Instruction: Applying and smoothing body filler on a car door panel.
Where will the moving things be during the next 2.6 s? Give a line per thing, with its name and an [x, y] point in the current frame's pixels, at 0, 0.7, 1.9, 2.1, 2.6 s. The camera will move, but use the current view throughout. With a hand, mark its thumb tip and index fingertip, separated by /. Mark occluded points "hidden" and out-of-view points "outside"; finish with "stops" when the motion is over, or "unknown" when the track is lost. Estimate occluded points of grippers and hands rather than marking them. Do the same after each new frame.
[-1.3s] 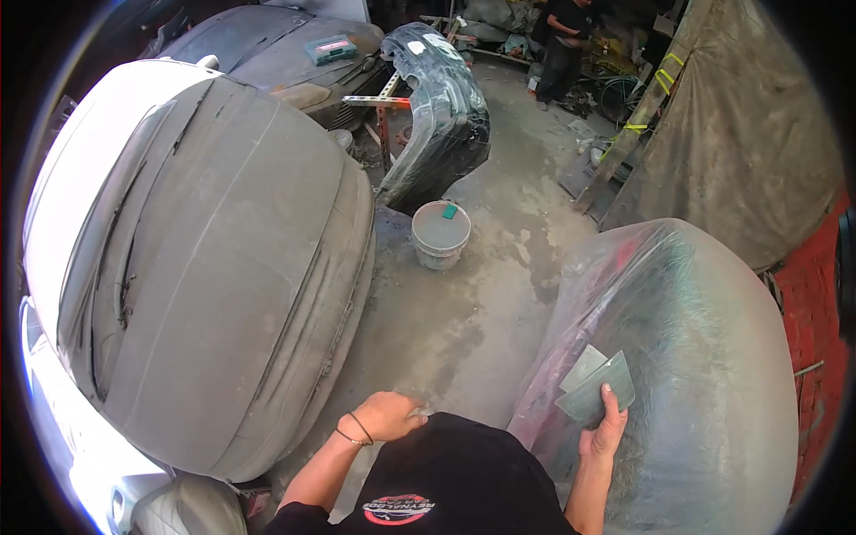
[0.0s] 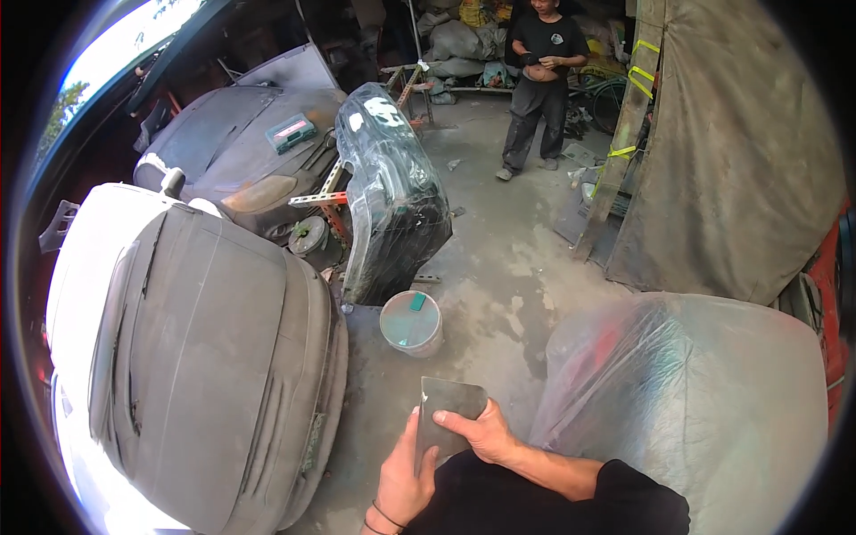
stack of thin metal filler spreaders: [449, 416] [361, 467] hidden hidden hidden
left hand: [437, 450]/[417, 414] [379, 494]/[315, 462] unknown
right hand: [436, 414]/[432, 401] [357, 479]/[351, 469] unknown

